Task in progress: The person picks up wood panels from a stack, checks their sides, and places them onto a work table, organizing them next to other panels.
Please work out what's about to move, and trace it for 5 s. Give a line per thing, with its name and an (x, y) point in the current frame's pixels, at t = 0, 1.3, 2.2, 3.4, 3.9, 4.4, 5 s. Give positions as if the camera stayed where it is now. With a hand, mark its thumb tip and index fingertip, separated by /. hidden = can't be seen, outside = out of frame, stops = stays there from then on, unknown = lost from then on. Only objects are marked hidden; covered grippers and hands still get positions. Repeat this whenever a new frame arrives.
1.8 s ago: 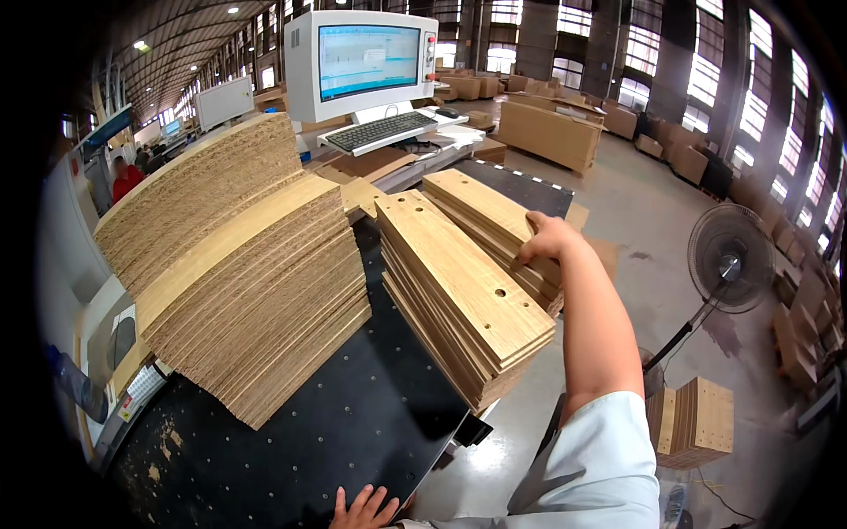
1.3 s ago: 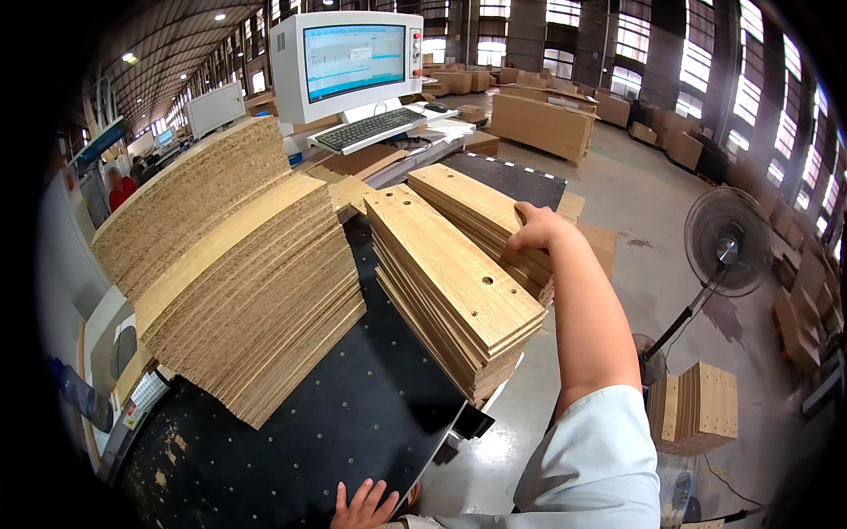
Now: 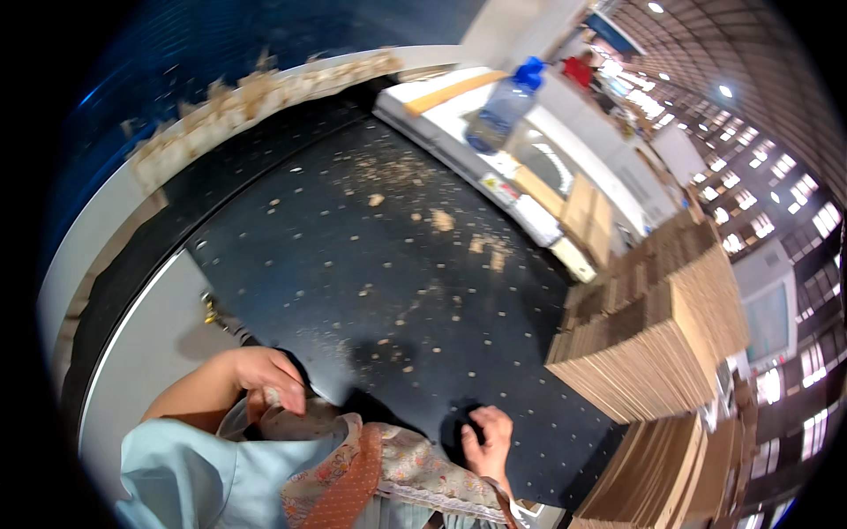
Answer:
brass air blow gun: (212, 312) (191, 317) (179, 309) (174, 311) (220, 328) (219, 317) (228, 316)
left hand: (295, 392)/(300, 404) (202, 334)/(210, 322) (174, 324)/(166, 312) (182, 325)/(186, 313) (228, 336)/(227, 337) (227, 321)/(225, 318) (237, 364)/(243, 367)
right hand: (466, 429)/(473, 418) (488, 425)/(510, 416) (476, 422)/(501, 411) (471, 393)/(494, 378) (472, 413)/(489, 398) (471, 408)/(485, 395) (473, 419)/(496, 407)

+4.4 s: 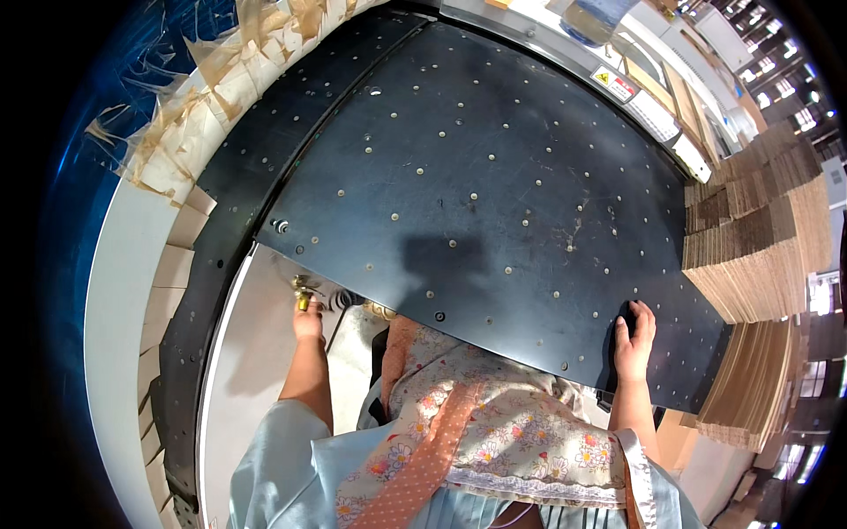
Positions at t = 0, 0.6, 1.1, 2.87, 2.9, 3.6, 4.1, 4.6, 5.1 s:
small stack of wood panels: hidden hidden (766, 238) (671, 296) (673, 296) (707, 312) (691, 310) stops
pair of plain wood panels: hidden hidden hidden (704, 303) (706, 303) (743, 323) (731, 319) (686, 318) (624, 210)
left hand: (314, 297)/(308, 293) (357, 351)/(363, 349) (692, 228)/(679, 224) (651, 237)/(646, 242) (651, 238)/(647, 242) (683, 351)/(721, 310) (668, 315)/(697, 282) (557, 361)/(595, 293) (492, 318)/(518, 259)
right hand: (620, 321)/(632, 305) (622, 332)/(641, 315) (722, 311)/(723, 313) (716, 360)/(711, 346) (718, 359)/(712, 345) (702, 354)/(702, 349) (682, 323)/(668, 314) (640, 339)/(625, 289) (640, 287)/(598, 232)

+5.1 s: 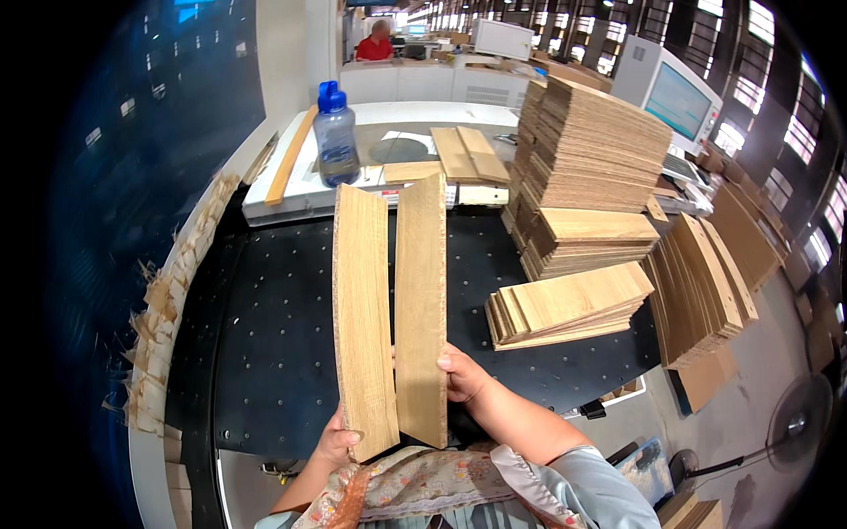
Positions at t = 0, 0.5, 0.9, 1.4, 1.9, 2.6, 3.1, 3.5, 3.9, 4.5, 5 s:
pair of plain wood panels: (393, 317) (388, 315) (398, 309) (398, 300) (387, 298) (414, 301) (372, 301) (260, 372) (247, 375) stops
plain wood panel: hidden hidden hidden hidden hidden hidden hidden hidden (574, 298) (586, 287) (493, 290)
plain wood panel: hidden hidden hidden hidden hidden hidden hidden hidden hidden (580, 295) (488, 300)
left hand: (357, 437)/(369, 388) (347, 429)/(367, 389) (353, 430)/(367, 383) (355, 426)/(368, 370) (361, 414)/(366, 355) (382, 421)/(364, 352) (366, 377)/(345, 300) (251, 414)/(253, 360) (284, 386)/(287, 321) (539, 330)/(544, 278) (424, 371)/(421, 309)
right hand: (439, 359)/(400, 338) (445, 346)/(401, 337) (454, 363)/(406, 339) (455, 363)/(405, 335) (429, 345)/(391, 313) (389, 372)/(390, 322) (373, 401)/(373, 341) (447, 396)/(445, 362) (437, 399)/(434, 372) (420, 395)/(413, 379) (431, 380)/(434, 342)

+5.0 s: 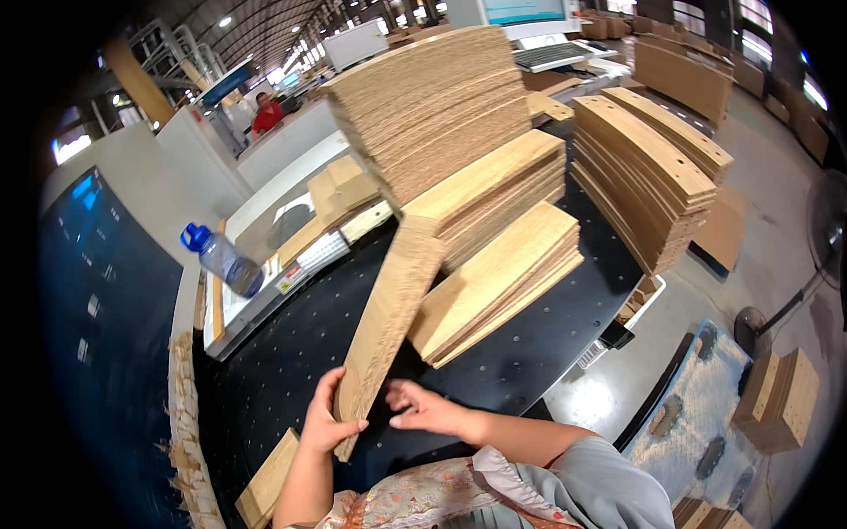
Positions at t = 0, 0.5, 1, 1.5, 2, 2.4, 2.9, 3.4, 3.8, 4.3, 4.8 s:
plain wood panel: (386, 324) (300, 386) (291, 396) (287, 384) (285, 383) (277, 385) (278, 383) (274, 388) (256, 414) (239, 406) (261, 416)
plain wood panel: (398, 329) (347, 373) (342, 370) (331, 357) (328, 358) (328, 358) (327, 356) (334, 359) (268, 317) (283, 440) (287, 412)
left hand: (367, 426)/(344, 371) (322, 461)/(343, 421) (310, 467)/(342, 421) (304, 457)/(335, 407) (318, 473)/(346, 426) (315, 478)/(342, 430) (318, 480)/(341, 428) (319, 490)/(338, 433) (279, 479)/(306, 429) (257, 481)/(281, 421) (266, 463)/(290, 416)
right hand: (393, 423)/(386, 385) (367, 403)/(344, 365) (372, 385)/(333, 375) (361, 367)/(322, 378) (359, 397)/(334, 370) (364, 408)/(333, 379) (364, 411)/(330, 380) (380, 387)/(341, 369) (310, 349)/(296, 320) (304, 433)/(287, 435) (305, 395)/(284, 392)

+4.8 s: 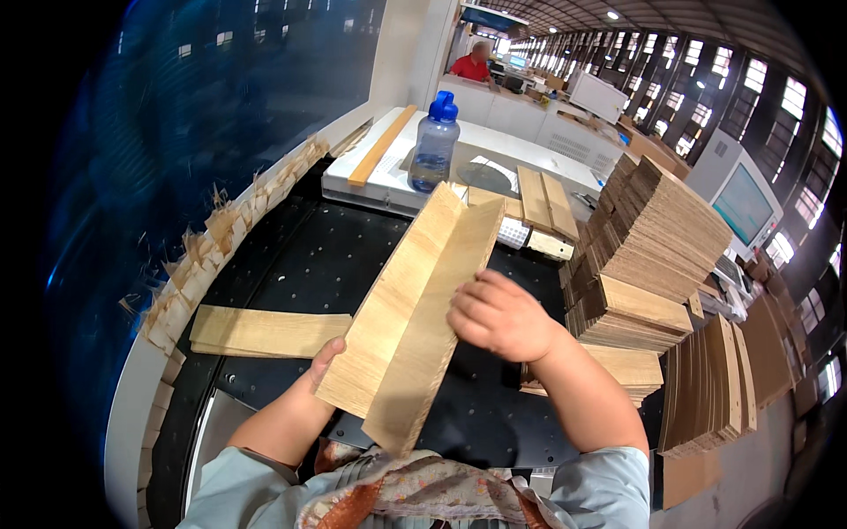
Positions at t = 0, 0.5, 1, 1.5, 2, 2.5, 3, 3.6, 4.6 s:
plain wood panel: (393, 299) (403, 329) (411, 297) (416, 277) (436, 287) (479, 284) (482, 288) (445, 299) (293, 336)
plain wood panel: (437, 324) (445, 332) (468, 308) (488, 285) (477, 280) (498, 303) (502, 313) (466, 301) (295, 343)
left hand: (339, 336)/(393, 317) (385, 372)/(415, 367) (371, 387)/(421, 362) (382, 412)/(422, 359) (430, 418)/(417, 342) (412, 398)/(413, 350) (419, 400)/(411, 353) (450, 388)/(404, 333) (256, 366)/(279, 313)
right hand: (472, 330)/(461, 311) (461, 338)/(476, 304) (481, 330)/(493, 284) (486, 350)/(508, 299) (453, 356)/(475, 314) (450, 364)/(458, 323) (453, 369)/(458, 331) (431, 376)/(450, 336) (388, 356)/(380, 350)

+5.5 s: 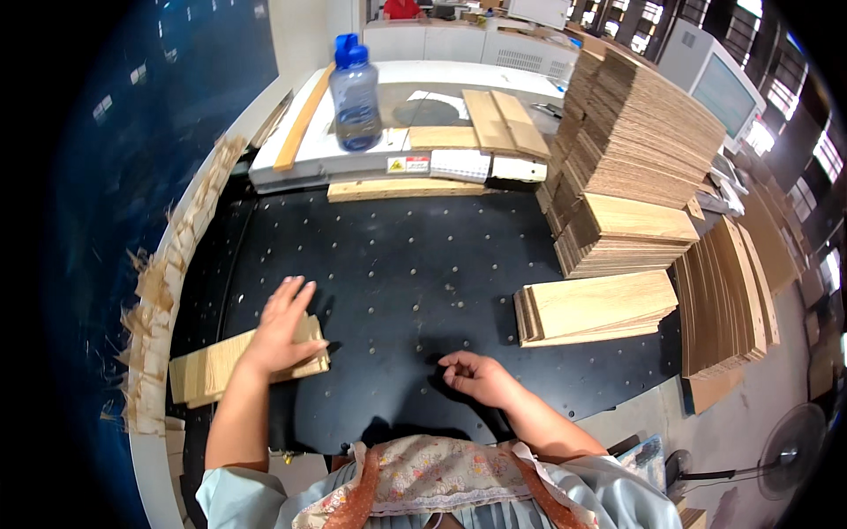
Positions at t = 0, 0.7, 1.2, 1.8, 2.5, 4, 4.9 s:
plain wood panel: (245, 360) (245, 360) (245, 360) (245, 360) (248, 354) (297, 195) (296, 199)
plain wood panel: (245, 368) (245, 368) (245, 368) (245, 368) (249, 361) (298, 200) (297, 205)
drilled wood panel pair: (408, 189) (408, 193) (422, 209) (453, 258) (437, 295) stops
left hand: (321, 348)/(309, 285) (337, 198)/(311, 196) (424, 227)/(396, 196) (415, 300)/(413, 257) (250, 390)/(254, 328) (304, 197)/(297, 198) (311, 201)/(301, 207)
right hand: (447, 379)/(440, 365) (445, 402)/(427, 382) (444, 401)/(428, 384) (446, 389)/(437, 375) (453, 383)/(444, 370) (462, 387)/(456, 378) (460, 387)/(454, 377)

